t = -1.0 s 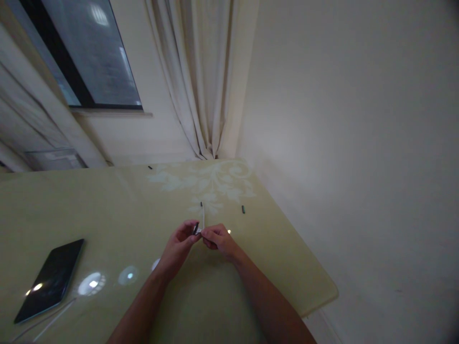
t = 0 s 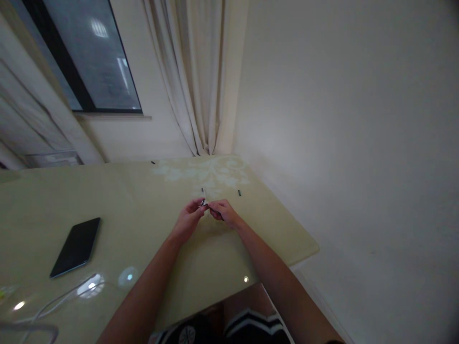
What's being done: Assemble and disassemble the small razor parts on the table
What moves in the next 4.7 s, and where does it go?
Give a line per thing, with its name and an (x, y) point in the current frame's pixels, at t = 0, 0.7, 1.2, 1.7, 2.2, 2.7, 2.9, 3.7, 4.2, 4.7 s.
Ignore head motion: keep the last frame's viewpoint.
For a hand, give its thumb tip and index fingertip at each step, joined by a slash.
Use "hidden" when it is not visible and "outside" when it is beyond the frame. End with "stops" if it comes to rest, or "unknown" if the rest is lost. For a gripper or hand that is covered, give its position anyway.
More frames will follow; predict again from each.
black and silver razor handle: (212, 209) (218, 211) (216, 211) (215, 211) (219, 206) (250, 190) (248, 191) stops
razor blade cartridge: (203, 203) (208, 205) (207, 207) (208, 211) (207, 205) (246, 182) stops
razor blade cartridge: (240, 193) (240, 193) (240, 193) (240, 193) (240, 193) (240, 193) (240, 193) (237, 194) (206, 209) (210, 212)
white toothbrush with dark bristles: (204, 196) (204, 196) (204, 196) (204, 196) (204, 196) (204, 196) (206, 202) (256, 184) (218, 197) (215, 199)
left hand: (207, 208)/(205, 201) (210, 211)/(208, 201) (211, 212)/(208, 203) (213, 215)/(208, 208) (211, 209)/(209, 203) (211, 214)/(202, 217) (203, 213)/(200, 221) (238, 196)/(236, 192) (208, 214)/(203, 207) (211, 215)/(207, 213)
right hand: (209, 203)/(207, 212) (215, 205)/(216, 217) (214, 207)/(218, 220) (214, 210)/(221, 220) (212, 211)/(213, 216) (247, 190)/(247, 191) (247, 193)/(249, 193) (254, 181)/(251, 192) (209, 204)/(213, 209) (210, 211)/(213, 215)

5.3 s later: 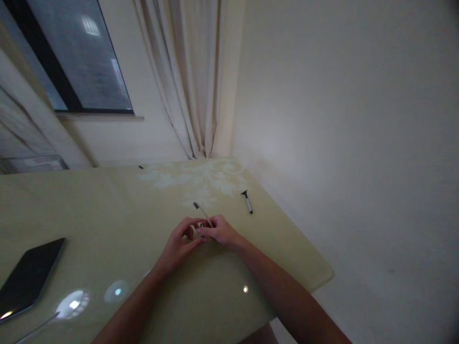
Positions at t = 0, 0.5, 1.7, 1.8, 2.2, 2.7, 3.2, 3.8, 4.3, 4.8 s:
razor blade cartridge: (200, 230) (184, 220) stops
white toothbrush with dark bristles: (206, 217) (197, 223) (198, 224) (198, 221) (197, 223) (196, 224) (196, 226) (199, 220) (201, 217) (201, 217)
left hand: (205, 237)/(202, 221) (189, 223)/(185, 210) stops
right hand: (196, 231)/(201, 234) (201, 219)/(198, 225) (200, 220)/(199, 226) (200, 219)/(199, 225) (200, 220)/(198, 225) (200, 221)/(198, 225) (201, 223)/(199, 228) (202, 220)/(200, 225) stops

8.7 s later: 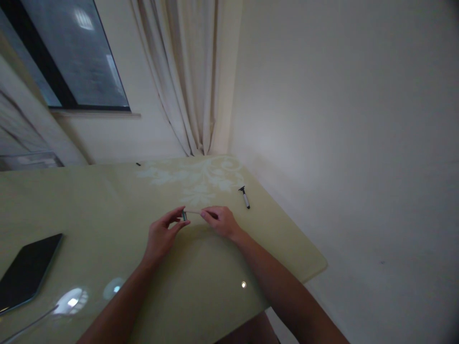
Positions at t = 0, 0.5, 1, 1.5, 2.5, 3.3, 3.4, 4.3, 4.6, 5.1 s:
black and silver razor handle: (245, 199) (245, 199) (245, 199) (245, 199) (247, 197) (208, 202) (195, 206) (173, 211) stops
razor blade cartridge: (242, 188) (242, 188) (242, 188) (242, 188) (241, 187) (201, 194) (187, 197) (168, 199) stops
razor blade cartridge: (184, 216) (199, 217) (230, 198) (231, 200) (231, 199) (171, 213) (169, 212) (161, 213) (156, 215) (155, 216)
white toothbrush with dark bristles: (200, 213) (259, 182) (259, 191) (259, 194) (258, 194) (258, 194) (258, 194) (254, 198) (196, 204) (188, 209)
left hand: (188, 219)/(184, 207) (202, 223)/(198, 210) (231, 201)/(229, 194) (233, 202)/(229, 196) (233, 201)/(230, 197) (172, 214)/(170, 210) (171, 214)/(170, 209) (164, 213)/(163, 208) (164, 211)/(159, 210) (167, 210)/(165, 213)
right hand: (201, 213)/(200, 217) (253, 186)/(249, 185) (256, 195)/(254, 197) (259, 197)/(256, 197) (248, 190)/(248, 194) (212, 204)/(211, 203) (197, 208)/(196, 206) (254, 198)/(252, 198) (203, 207)/(200, 204) (199, 214)/(204, 207)

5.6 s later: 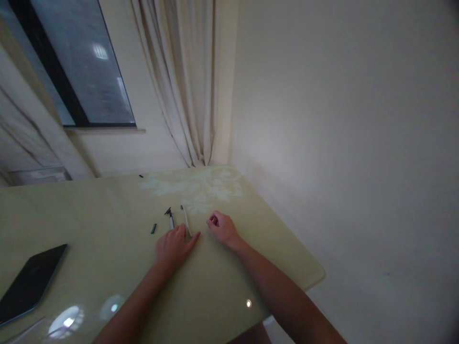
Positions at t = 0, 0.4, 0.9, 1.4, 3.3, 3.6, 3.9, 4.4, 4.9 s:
black and silver razor handle: (171, 221) (169, 223) (191, 219) (207, 230) (231, 214) (226, 218) (211, 224) (210, 226) (215, 230)
razor blade cartridge: (167, 210) (160, 214) (190, 201) (194, 220) (227, 200) (228, 203) (230, 207) stops
razor blade cartridge: (154, 228) (154, 228) (154, 228) (154, 228) (154, 228) (156, 225) (195, 230) (199, 231) (203, 229)
left hand: (198, 232)/(185, 237) (182, 225)/(175, 235) (190, 229)/(187, 237) (194, 230)/(193, 217) (154, 231)/(151, 224) (164, 227)/(161, 221) (197, 235)/(195, 222) (203, 237)/(200, 225) (198, 229)/(199, 233)
right hand: (209, 222)/(210, 222) (210, 222)/(210, 224) (207, 209)/(200, 218) (200, 223)/(198, 230) (229, 200)/(225, 208) (221, 206)/(219, 213) (201, 229)/(202, 233) (200, 234)/(199, 237) (204, 234)/(202, 229)

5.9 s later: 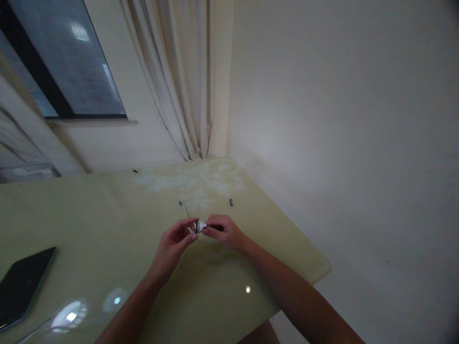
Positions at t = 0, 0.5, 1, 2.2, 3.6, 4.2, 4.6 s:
black and silver razor handle: (212, 226) (211, 228) (211, 230) (251, 194) hidden (240, 204) (240, 204)
razor blade cartridge: (196, 226) (196, 228) (196, 231) (245, 188) hidden (235, 193) (235, 193)
white toothbrush with dark bristles: (186, 213) (186, 213) (186, 213) (186, 213) (236, 188) (253, 196) (249, 190)
left hand: (198, 233)/(197, 222) (199, 235)/(198, 223) (198, 238)/(197, 225) (194, 230)/(183, 233) (233, 221)/(227, 225) (229, 212)/(221, 201) (228, 205)/(226, 200)
right hand: (203, 231)/(203, 235) (201, 233)/(202, 239) (200, 237)/(201, 240) (245, 195)/(244, 193) (233, 191)/(228, 196) (254, 200)/(253, 199) (250, 195)/(249, 192)

